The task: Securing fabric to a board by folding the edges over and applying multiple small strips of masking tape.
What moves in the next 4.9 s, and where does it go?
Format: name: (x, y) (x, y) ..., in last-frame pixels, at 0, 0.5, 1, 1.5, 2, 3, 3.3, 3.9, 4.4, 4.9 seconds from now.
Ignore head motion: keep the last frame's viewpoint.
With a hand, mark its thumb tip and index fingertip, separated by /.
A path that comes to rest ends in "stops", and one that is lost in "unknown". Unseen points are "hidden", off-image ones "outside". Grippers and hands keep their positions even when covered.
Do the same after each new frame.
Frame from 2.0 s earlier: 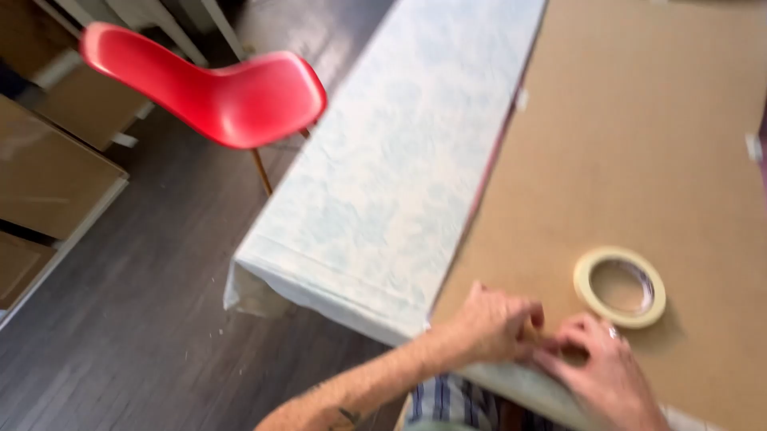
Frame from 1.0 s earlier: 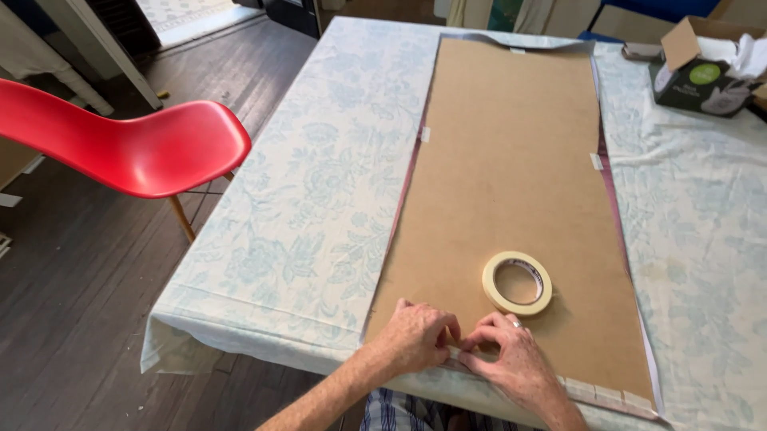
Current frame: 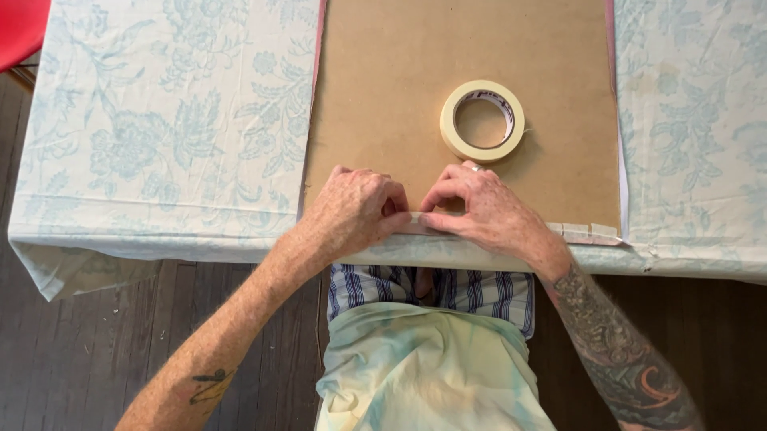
pinkish printed fabric: (415, 229) (416, 231) (415, 231) (415, 232) (415, 232) (408, 232) (408, 233) (412, 231) (411, 231) (433, 233)
left hand: (411, 219)/(400, 218) (404, 213)/(397, 217) (403, 215)/(395, 218) (407, 212)/(391, 214) (405, 213)/(390, 213) (399, 212)/(379, 198) (411, 217)/(380, 195) (401, 210)/(388, 194) (362, 235)/(355, 205) (421, 252)/(422, 235)
right hand: (419, 222)/(424, 217) (419, 214)/(428, 214) (423, 219)/(436, 216) (418, 221)/(437, 219) (415, 227)/(433, 228) (430, 213)/(433, 209) (430, 214)/(432, 211) (439, 212)/(434, 204) (529, 242)/(527, 231) (465, 249)/(451, 238)

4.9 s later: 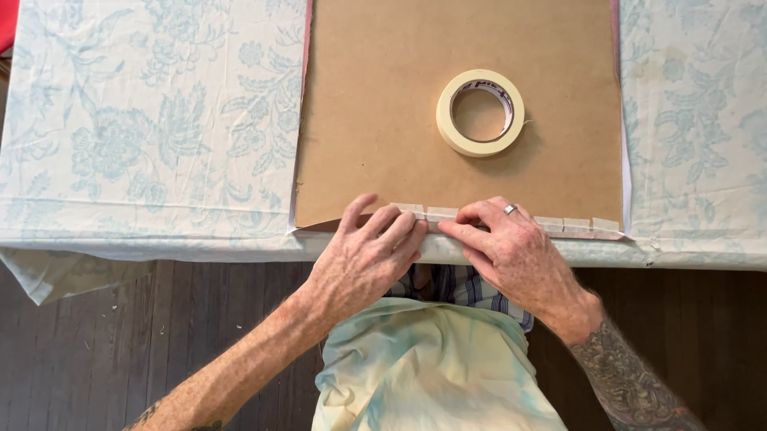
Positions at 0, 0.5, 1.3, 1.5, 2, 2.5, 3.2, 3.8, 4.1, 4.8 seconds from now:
left hand: (417, 247)/(418, 230) (418, 215)/(421, 205) (402, 219)/(402, 202) (403, 218)/(403, 201) (402, 218)/(405, 199) (430, 209)/(422, 210) (427, 210)/(422, 205) (429, 208)/(426, 203) (429, 219)/(427, 213) (425, 210)/(419, 213)
right hand: (461, 244)/(447, 232) (480, 199)/(472, 191) (464, 209)/(458, 211) (441, 212)/(429, 206) (439, 205)/(433, 207) (466, 198)/(458, 194) (444, 210)/(449, 207) (440, 214)/(444, 211) stops

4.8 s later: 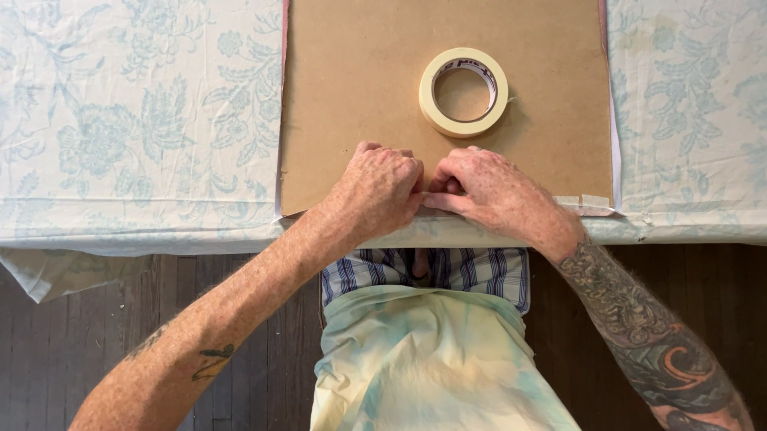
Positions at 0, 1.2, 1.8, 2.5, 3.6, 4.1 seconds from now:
pinkish printed fabric: (424, 212) (429, 211) (401, 215) (397, 214) (429, 208) (415, 210)
left hand: (415, 195)/(409, 199) (435, 196)/(410, 186) (424, 194)/(404, 171) (421, 188)/(403, 163) (428, 257)/(405, 191) (412, 254)/(404, 212)
right hand: (426, 203)/(438, 198) (424, 207)/(443, 197) (425, 208)/(445, 191) (435, 205)/(452, 185) (432, 195)/(433, 192) (439, 235)/(420, 212)

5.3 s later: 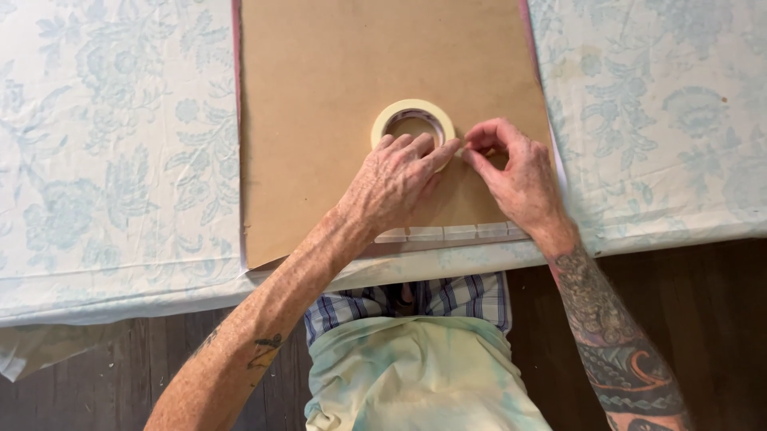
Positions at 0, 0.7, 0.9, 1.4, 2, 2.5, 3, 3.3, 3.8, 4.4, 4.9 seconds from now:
pinkish printed fabric: (393, 248) (393, 248) (393, 248) (393, 248) (372, 240) (358, 246) (363, 247) (365, 246) (364, 242) (361, 244) (357, 244)
small strip of masking tape: hidden (471, 155) (441, 200) (361, 257) (317, 232) (314, 251) (313, 246) (317, 240) (317, 246) (341, 245) (338, 245)
left hand: (436, 176)/(454, 145) (464, 150)/(463, 151) (462, 153)/(461, 145) (283, 245)/(280, 235) (290, 254)/(282, 255) (285, 257)/(278, 252) (274, 286)/(263, 262) (231, 277)/(243, 266) (258, 255)/(257, 253) (240, 255)/(237, 257) (252, 270)/(246, 279)
right hand: (463, 156)/(464, 138) (472, 164)/(474, 159) (445, 208)/(446, 195) (367, 261)/(343, 202) (324, 240)/(318, 231) (312, 254)/(313, 241) (312, 246)/(316, 234) (315, 239)/(318, 226) (321, 249)/(309, 220) (346, 244)/(328, 212) (344, 246)/(325, 212)

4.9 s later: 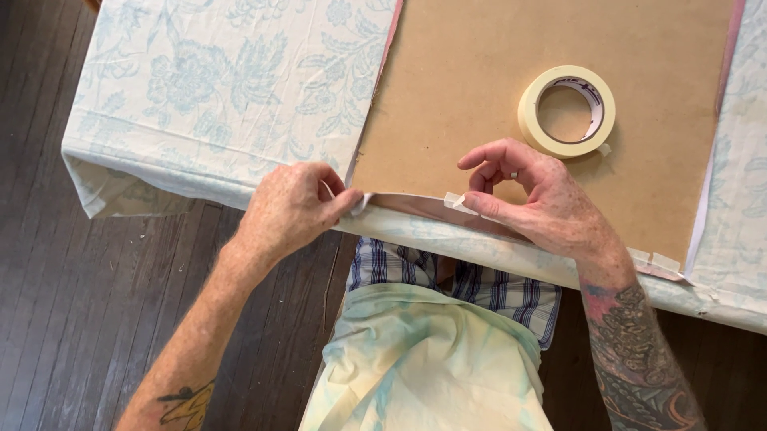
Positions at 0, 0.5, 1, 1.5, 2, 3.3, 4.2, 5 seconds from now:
small strip of masking tape: (460, 201) (459, 203) (460, 201) (461, 202) (453, 202) (422, 195) stops
left hand: (354, 194)/(340, 200) (343, 189)/(334, 202) (332, 211)/(345, 190) (333, 195)/(336, 190) (337, 188)/(331, 187) stops
right hand: (467, 204)/(459, 162) (467, 205)/(458, 160) (466, 205)/(458, 159) (467, 206)/(461, 161) (458, 207)/(452, 163) (425, 200)/(430, 194) (420, 198)/(430, 180) (416, 197)/(431, 184)

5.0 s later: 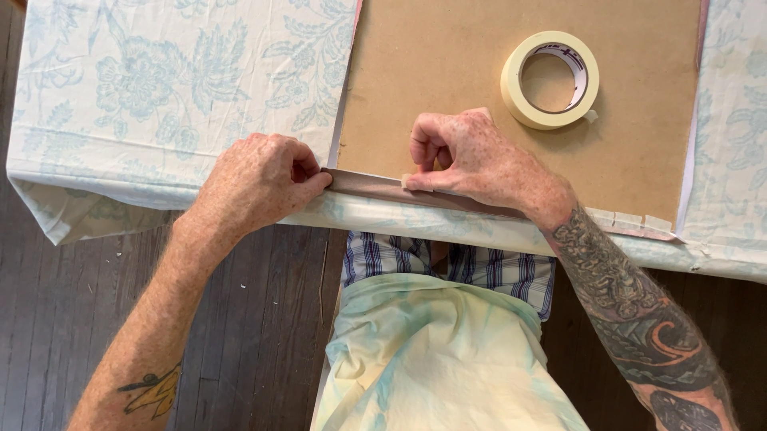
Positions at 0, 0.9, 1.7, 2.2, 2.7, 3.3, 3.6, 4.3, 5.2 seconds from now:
left hand: (320, 180)/(313, 185) (319, 180)/(310, 184) (317, 180)/(309, 185) (319, 179)/(310, 183) (320, 180)/(309, 186) (396, 188)/(399, 173) (395, 185)/(399, 175) (406, 182)/(400, 177) (398, 174)/(389, 177)
right hand: (406, 184)/(421, 169) (392, 187)/(412, 164) (408, 184)/(420, 166) (391, 177)/(403, 149) (405, 190)/(419, 165) (407, 184)/(423, 165) (407, 182)/(422, 165) (415, 183)/(430, 182) (419, 184)/(435, 184)

